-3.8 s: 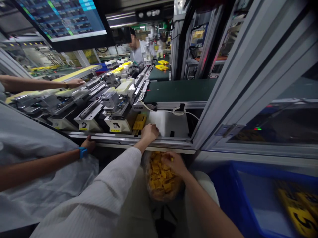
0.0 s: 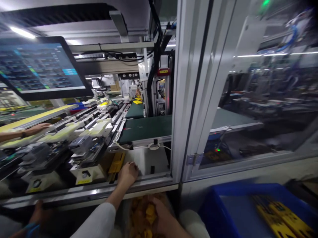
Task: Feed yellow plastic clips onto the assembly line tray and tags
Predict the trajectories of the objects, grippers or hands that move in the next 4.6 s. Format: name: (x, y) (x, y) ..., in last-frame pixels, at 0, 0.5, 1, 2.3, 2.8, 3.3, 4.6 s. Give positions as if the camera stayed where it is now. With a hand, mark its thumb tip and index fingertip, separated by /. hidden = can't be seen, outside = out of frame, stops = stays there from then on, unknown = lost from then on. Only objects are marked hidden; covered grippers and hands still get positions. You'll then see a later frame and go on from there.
handful of yellow plastic clips: (151, 213) (154, 211) (148, 211) (147, 209) (147, 207) (148, 209) (151, 209)
right hand: (147, 198)/(144, 201) (152, 191)/(146, 199) (152, 213)/(146, 200) (150, 205)/(146, 197) (150, 204)/(147, 195) (151, 210)/(148, 198) (150, 199)/(150, 197)

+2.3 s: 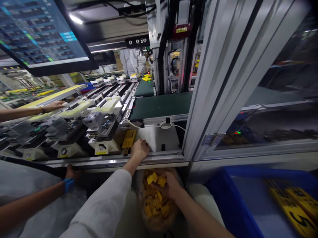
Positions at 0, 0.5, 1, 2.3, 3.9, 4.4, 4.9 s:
handful of yellow plastic clips: (157, 179) (157, 178) (158, 179) (161, 180) (161, 179) (162, 182) (163, 185)

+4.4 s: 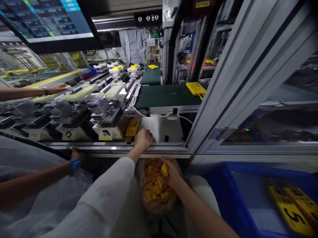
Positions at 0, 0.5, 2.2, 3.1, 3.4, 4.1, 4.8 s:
yellow plastic number tag: hidden (203, 87) (164, 97) (152, 206) (153, 198) (162, 168) (141, 123)
left hand: (151, 134)/(149, 135) (151, 134)/(149, 135) (164, 110)/(167, 103) (157, 191)/(158, 183) (155, 187)/(156, 178) (161, 173)/(161, 169) (139, 131)/(141, 130)

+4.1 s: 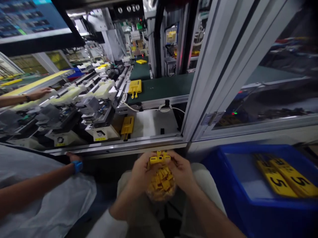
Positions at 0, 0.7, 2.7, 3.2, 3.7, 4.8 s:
yellow plastic number tag: (160, 159) (131, 123) (23, 100) stops
yellow plastic number tag: (135, 87) (135, 87) (160, 176) (180, 173) (137, 124) (126, 129)
yellow plastic number tag: hidden hidden hidden (197, 59) (197, 59) (178, 111)
left hand: (159, 163)/(159, 160) (134, 128)/(136, 127) unknown
right hand: (167, 158)/(162, 156) (156, 166)/(153, 167) (163, 173)/(160, 171) unknown

